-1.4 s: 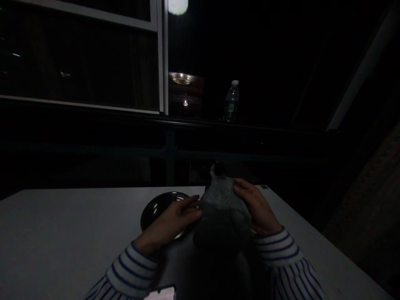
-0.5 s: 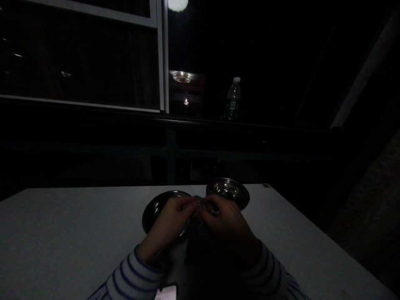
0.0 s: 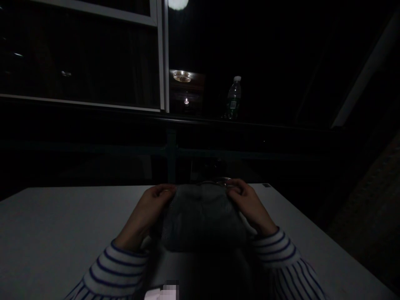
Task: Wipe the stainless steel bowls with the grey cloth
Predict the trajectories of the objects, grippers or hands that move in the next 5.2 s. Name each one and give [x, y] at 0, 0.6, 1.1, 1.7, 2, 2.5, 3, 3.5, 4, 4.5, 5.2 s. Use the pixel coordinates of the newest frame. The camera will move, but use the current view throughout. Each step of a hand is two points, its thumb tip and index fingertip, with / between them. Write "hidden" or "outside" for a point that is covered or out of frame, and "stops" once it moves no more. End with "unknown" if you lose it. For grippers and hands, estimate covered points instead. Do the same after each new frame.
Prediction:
grey cloth: [201, 217] [198, 201] [198, 205] [196, 210] [197, 212] [205, 215] [200, 220] [206, 216] [217, 218] [214, 217] [206, 198]
stainless steel bowl: [168, 218] [168, 218] [168, 218] [168, 218] [168, 218] [168, 218] [168, 218] [168, 218] [172, 210] [177, 205] [193, 206]
left hand: [178, 190]/[179, 189] [168, 186]/[167, 184] [167, 185]/[165, 185] [192, 192]/[191, 196] [191, 194]/[190, 188] [188, 196]/[189, 191] [195, 198]/[197, 192] [187, 201]/[188, 204] [190, 228]/[187, 229] [184, 199]/[184, 210] [188, 188]/[192, 188]
right hand: [228, 190]/[223, 184] [234, 187]/[229, 181] [236, 183]/[233, 185] [205, 201]/[198, 193] [209, 213]/[190, 198] [211, 195]/[208, 194] [204, 206]/[199, 200] [208, 197]/[202, 197] [216, 194]/[211, 192] [215, 194]/[210, 192] [201, 205]/[199, 186]

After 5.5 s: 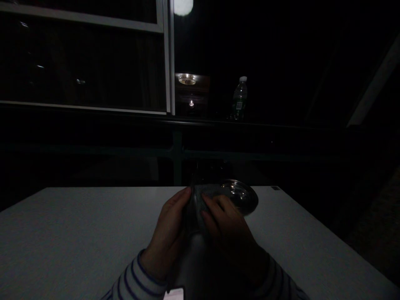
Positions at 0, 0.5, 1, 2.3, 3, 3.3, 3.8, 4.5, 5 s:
grey cloth: [204, 203] [199, 206] [201, 209] [204, 200] [198, 213] [204, 204] [203, 204] [198, 197] [201, 200]
stainless steel bowl: [193, 208] [187, 212] [194, 215] [196, 208] [195, 214] [200, 205] [200, 201] [188, 187] [187, 198]
left hand: [194, 189]/[200, 190] [196, 191]/[203, 192] [198, 193]/[204, 193] [184, 190]/[197, 200] [188, 194]/[196, 207] [186, 194]/[191, 210] [188, 194]/[190, 210] [188, 196]/[188, 211] [184, 194]/[190, 197]
right hand: [205, 213]/[198, 199] [201, 217]/[195, 199] [203, 215]/[197, 196] [196, 228]/[190, 207] [202, 216]/[198, 198] [190, 235]/[185, 213] [191, 236]/[185, 213] [194, 222]/[191, 202] [183, 230]/[179, 209]

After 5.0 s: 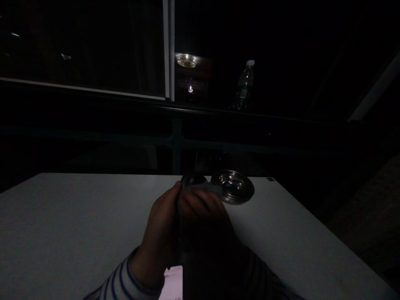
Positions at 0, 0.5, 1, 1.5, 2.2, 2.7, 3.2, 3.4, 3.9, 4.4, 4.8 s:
grey cloth: [201, 190] [195, 189] [197, 191] [198, 191] [192, 201] [194, 201] [196, 197] [200, 191] [197, 191] [200, 192] [200, 194]
stainless steel bowl: [193, 190] [188, 185] [188, 186] [190, 185] [191, 195] [194, 193] [198, 188] [200, 186] [196, 186] [192, 192] [190, 190]
left hand: [185, 185]/[191, 188] [180, 180]/[187, 184] [182, 180]/[189, 185] [182, 180]/[188, 188] [187, 184]/[185, 200] [189, 186]/[187, 202] unknown
right hand: [184, 218]/[180, 198] [179, 223]/[171, 202] [182, 222]/[175, 204] [185, 222]/[178, 204] [195, 209]/[191, 193] [197, 209]/[193, 192] [192, 215]/[191, 197] [193, 215]/[189, 197] [190, 220]/[186, 203] [193, 216]/[191, 198] [190, 222]/[185, 208]

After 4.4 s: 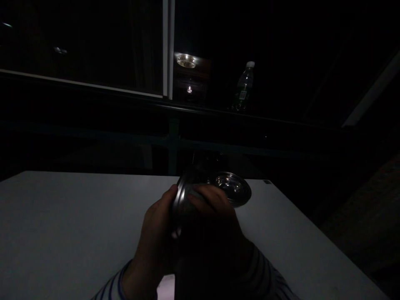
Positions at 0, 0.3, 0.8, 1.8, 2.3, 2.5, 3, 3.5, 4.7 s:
stainless steel bowl: [188, 195] [185, 193] [192, 188] [188, 192] [191, 194] [192, 195] [192, 196] hidden [188, 193]
left hand: [179, 192]/[184, 195] [175, 185]/[186, 194] [187, 193]/[190, 203] [181, 188]/[187, 197] unknown
right hand: [187, 221]/[185, 201] [184, 228]/[179, 212] [188, 221]/[183, 204] [176, 232]/[175, 215] [184, 224]/[180, 208] [188, 217]/[185, 202] [192, 213]/[187, 198] [181, 224]/[178, 209] [176, 229]/[174, 214]

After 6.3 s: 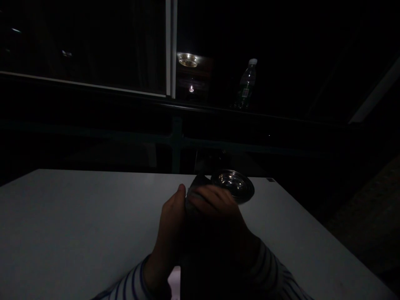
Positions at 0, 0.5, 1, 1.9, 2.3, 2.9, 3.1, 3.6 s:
grey cloth: [194, 195] [194, 193] [192, 196] [197, 196] [196, 196] [197, 192] [196, 193] [197, 188]
left hand: [186, 185]/[191, 204] [182, 181]/[188, 200] [185, 183]/[193, 196] [188, 185]/[194, 205] [186, 182]/[193, 201] [182, 183]/[186, 202] [181, 181]/[187, 201] [190, 186]/[194, 205]
right hand: [193, 211]/[188, 199] [186, 219]/[181, 207] [190, 213]/[186, 200] [199, 204]/[195, 193] [195, 208]/[190, 197] [189, 217]/[185, 208] [192, 215]/[186, 204] [193, 210]/[188, 197]

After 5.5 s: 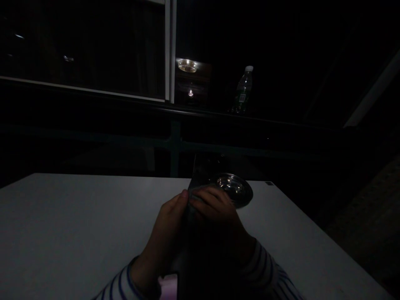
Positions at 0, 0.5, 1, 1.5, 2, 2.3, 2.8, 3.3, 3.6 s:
grey cloth: [196, 193] [195, 201] [190, 208] [195, 204] [195, 205] [194, 204] [196, 200] [195, 197] [193, 200]
stainless steel bowl: hidden [197, 193] [193, 198] [192, 203] [193, 206] [192, 205] stops
right hand: [199, 210]/[192, 198] [200, 207]/[194, 194] [192, 217]/[186, 203] [198, 208]/[192, 195] [200, 207]/[194, 195] [196, 210]/[191, 197] [197, 210]/[191, 196] [196, 213]/[189, 199] [194, 216]/[187, 204]

